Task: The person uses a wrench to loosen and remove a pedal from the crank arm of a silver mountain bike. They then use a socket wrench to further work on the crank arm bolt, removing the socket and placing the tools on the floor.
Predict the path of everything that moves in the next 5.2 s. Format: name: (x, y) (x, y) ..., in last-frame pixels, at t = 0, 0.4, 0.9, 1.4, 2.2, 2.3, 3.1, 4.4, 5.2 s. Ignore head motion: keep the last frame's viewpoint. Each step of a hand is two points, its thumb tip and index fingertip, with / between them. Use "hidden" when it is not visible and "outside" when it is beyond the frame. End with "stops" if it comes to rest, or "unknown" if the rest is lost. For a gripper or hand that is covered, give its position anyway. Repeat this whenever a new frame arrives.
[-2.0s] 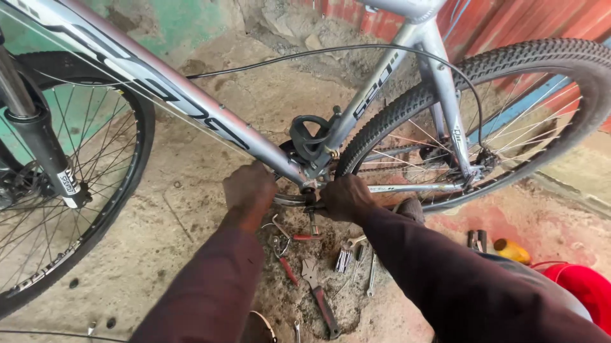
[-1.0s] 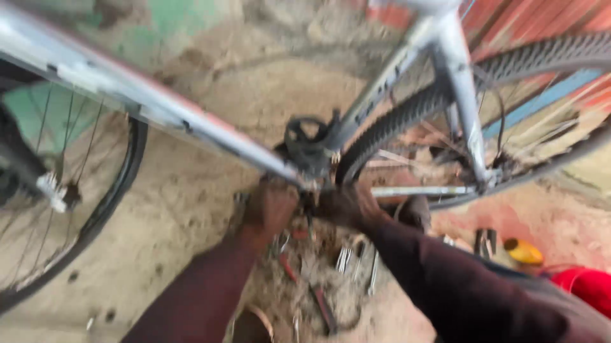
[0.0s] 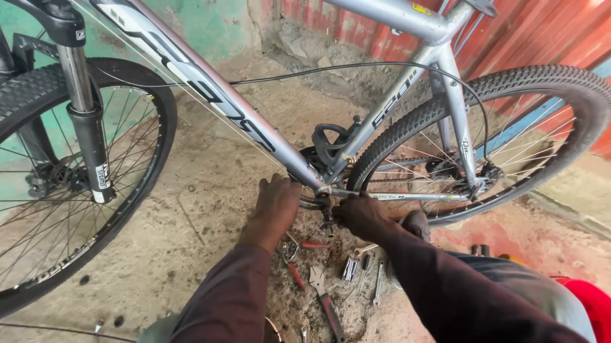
socket wrench with black handle: (332, 218) (337, 227) (305, 226) (347, 223) (337, 224) (334, 229) (310, 228) (333, 223) (336, 221)
right hand: (338, 222)/(339, 218) (332, 246)/(336, 232) (323, 222)/(304, 234) (371, 250)/(325, 230) (346, 242)/(330, 244) (365, 259)/(339, 261) (326, 219)/(336, 226) (323, 221)/(342, 220) (336, 219)/(341, 226)

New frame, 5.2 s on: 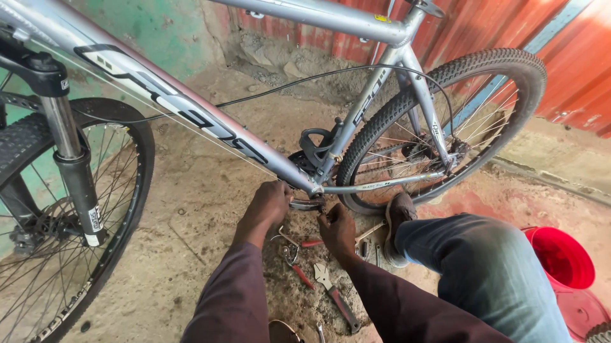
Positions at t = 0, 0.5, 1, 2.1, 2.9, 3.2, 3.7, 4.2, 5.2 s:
socket wrench with black handle: (324, 218) (323, 225) (325, 231) (321, 216) (307, 210) (337, 213) (321, 227) (323, 231) (334, 205)
right hand: (323, 216)/(329, 222) (314, 221)/(324, 224) (348, 227)/(334, 238) (330, 208)/(335, 213) (325, 200)/(301, 198) (297, 232)/(306, 219) (311, 228)/(316, 219) (311, 231)/(324, 239) (319, 221)/(323, 211)

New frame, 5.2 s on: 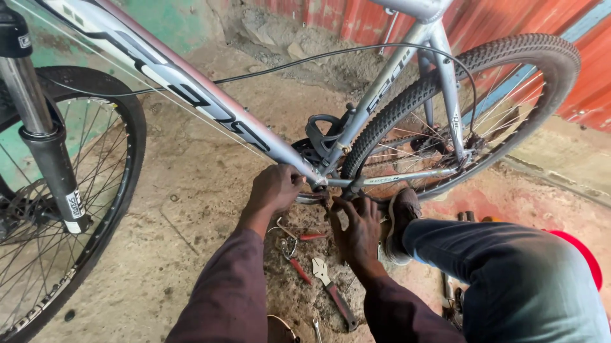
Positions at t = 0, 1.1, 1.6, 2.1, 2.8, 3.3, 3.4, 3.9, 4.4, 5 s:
socket wrench with black handle: (347, 195) (353, 198) (335, 211) (320, 225) (339, 203) (325, 218) (317, 224) (334, 211) (334, 208) (317, 224)
right hand: (332, 212)/(336, 201) (304, 219)/(314, 199) (322, 220)/(332, 207) (325, 207)/(328, 214) (332, 210)/(336, 200) (313, 225)/(318, 223) (310, 217)/(311, 223) (378, 190)/(356, 190) (373, 190)/(349, 188) (324, 212)/(326, 217)

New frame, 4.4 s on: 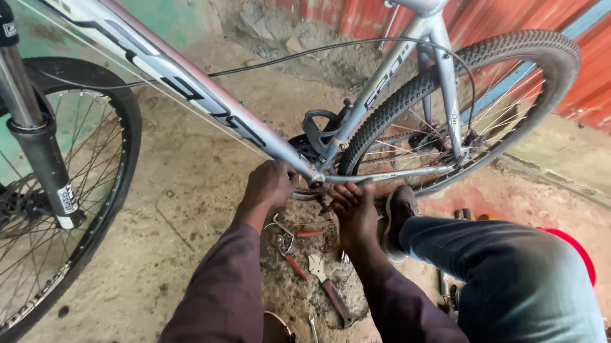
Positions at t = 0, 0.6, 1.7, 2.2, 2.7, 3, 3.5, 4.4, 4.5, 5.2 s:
socket wrench with black handle: (330, 205) (313, 221) (331, 221) (322, 214) (338, 200) (302, 213) (307, 214) (321, 198) (317, 197) (305, 190)
right hand: (369, 187)/(345, 186) (321, 209)/(323, 214) (337, 240)/(310, 257) (315, 203)/(332, 199) (332, 209)/(325, 216) (336, 221)/(329, 241) (322, 205)/(320, 211) (328, 202)/(322, 207) (333, 206)/(320, 209) (305, 200)/(312, 183)

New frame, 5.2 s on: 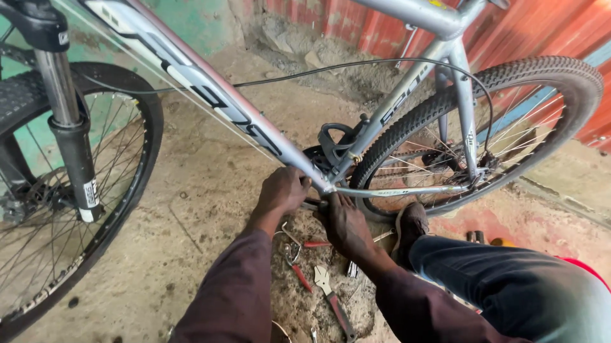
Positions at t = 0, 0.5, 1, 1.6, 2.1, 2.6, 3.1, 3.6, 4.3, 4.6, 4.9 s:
socket wrench with black handle: (318, 204) (351, 224) (333, 210) (320, 216) (358, 222) (314, 225) (352, 217) (340, 220) (362, 222) (342, 224) (342, 227)
right hand: (317, 214)/(324, 197) (363, 224)/(355, 228) (312, 210)/(321, 192) (342, 216)/(333, 219) (357, 225)/(367, 209) (339, 215)/(322, 221) (396, 196)/(384, 199) (333, 218)/(338, 229) (410, 202)/(385, 200) (336, 224)/(339, 227) (335, 225)/(343, 222)

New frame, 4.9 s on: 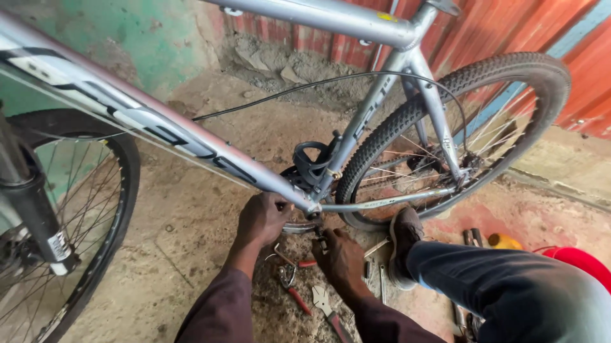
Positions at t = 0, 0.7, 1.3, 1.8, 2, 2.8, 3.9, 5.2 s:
socket wrench with black handle: (323, 242) (325, 234) (302, 253) (312, 243) (307, 248) (333, 232) (333, 238) (297, 248)
left hand: (291, 207)/(285, 205) (280, 206)/(280, 213) (282, 207)/(281, 214) (291, 211)/(282, 222) (296, 214)/(283, 231) (289, 216)/(283, 216) (291, 234)/(278, 231) (290, 233)/(277, 232)
right hand: (316, 241)/(324, 237) (327, 220)/(333, 217) (322, 235)/(307, 244) (320, 240)/(299, 248) (321, 241)/(299, 243) (326, 241)/(328, 232) (327, 239)/(336, 228) (307, 233)/(298, 233)

